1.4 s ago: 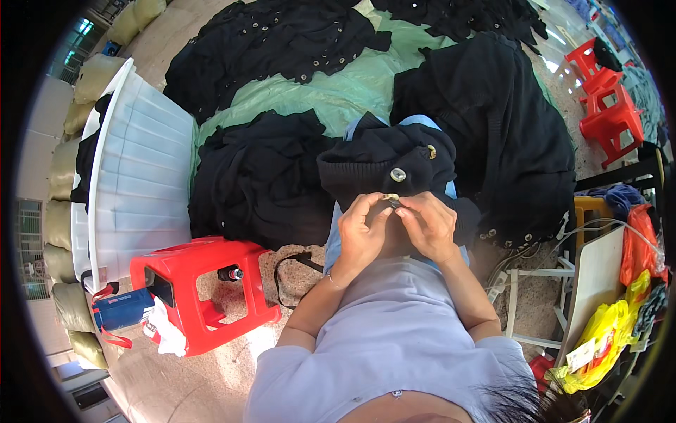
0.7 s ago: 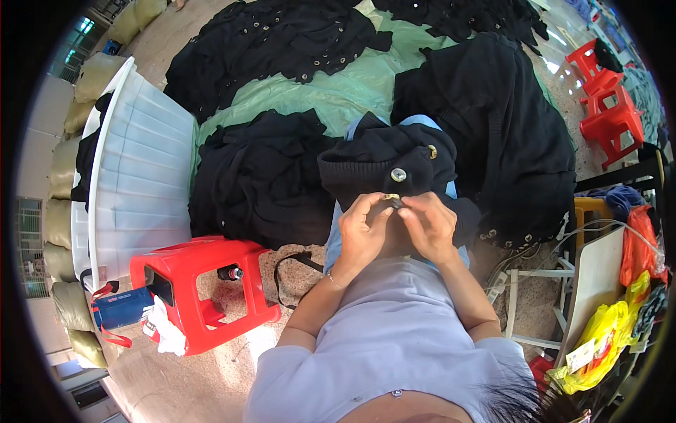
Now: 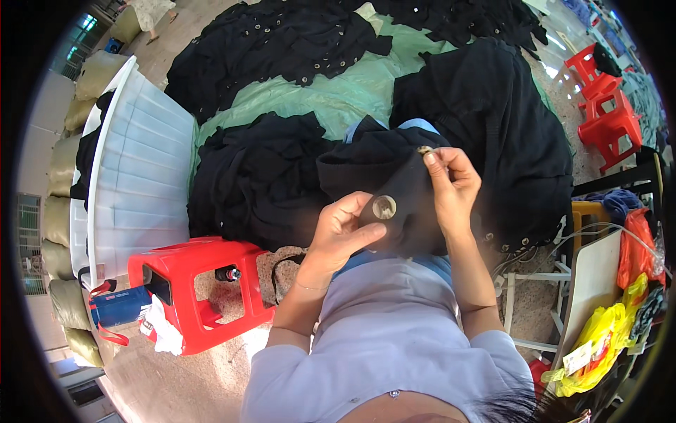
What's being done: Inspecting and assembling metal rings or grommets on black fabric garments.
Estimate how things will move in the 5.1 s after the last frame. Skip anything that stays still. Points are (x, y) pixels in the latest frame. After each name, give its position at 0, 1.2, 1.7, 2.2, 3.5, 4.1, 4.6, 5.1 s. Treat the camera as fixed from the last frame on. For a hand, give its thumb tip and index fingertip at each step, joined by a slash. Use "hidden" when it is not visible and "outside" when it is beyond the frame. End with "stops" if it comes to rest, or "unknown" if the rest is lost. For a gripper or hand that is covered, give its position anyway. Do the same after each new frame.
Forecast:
small metal thread snips: hidden (398, 199) (394, 206) (393, 207) hidden (406, 211) (400, 209) (394, 206)
left hand: (383, 228)/(383, 206) (380, 209)/(377, 196) (382, 209)/(379, 197) (384, 211)/(382, 199) (383, 224)/(385, 203) (391, 216)/(390, 207) (383, 213)/(382, 200) (380, 209)/(378, 198)
right hand: (423, 156)/(426, 158) (404, 204)/(405, 192) (398, 210)/(403, 201) (396, 212)/(401, 203) (429, 155)/(432, 155) (409, 210)/(403, 195) (396, 203)/(397, 199) (400, 212)/(405, 201)

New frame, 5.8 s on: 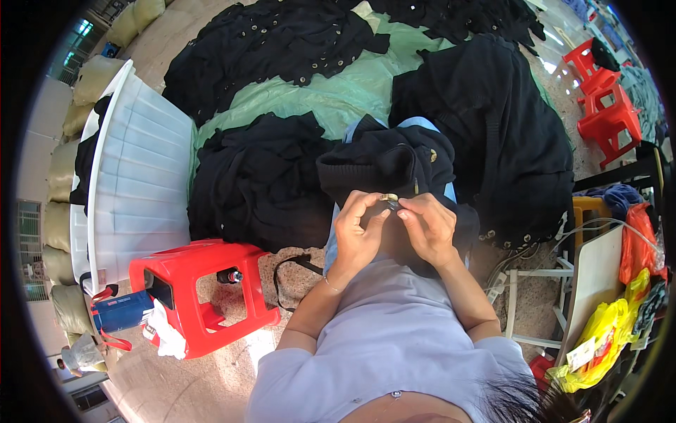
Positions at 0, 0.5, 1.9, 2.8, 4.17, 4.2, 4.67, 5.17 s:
small metal thread snips: (395, 205) (394, 205) (409, 215) hidden hidden hidden (399, 211) (397, 212)

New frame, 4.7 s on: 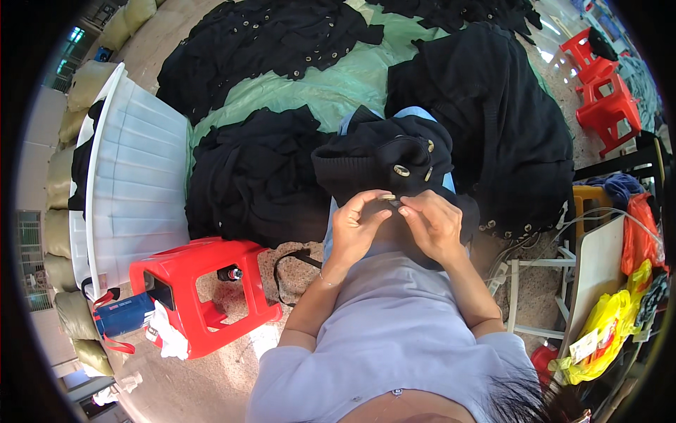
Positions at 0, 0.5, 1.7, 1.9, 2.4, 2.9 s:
right hand: (402, 208)/(408, 201) (398, 211)/(405, 202) (417, 196)/(415, 190) (408, 205)/(416, 193) (492, 163)/(479, 162) (413, 171)/(412, 142)

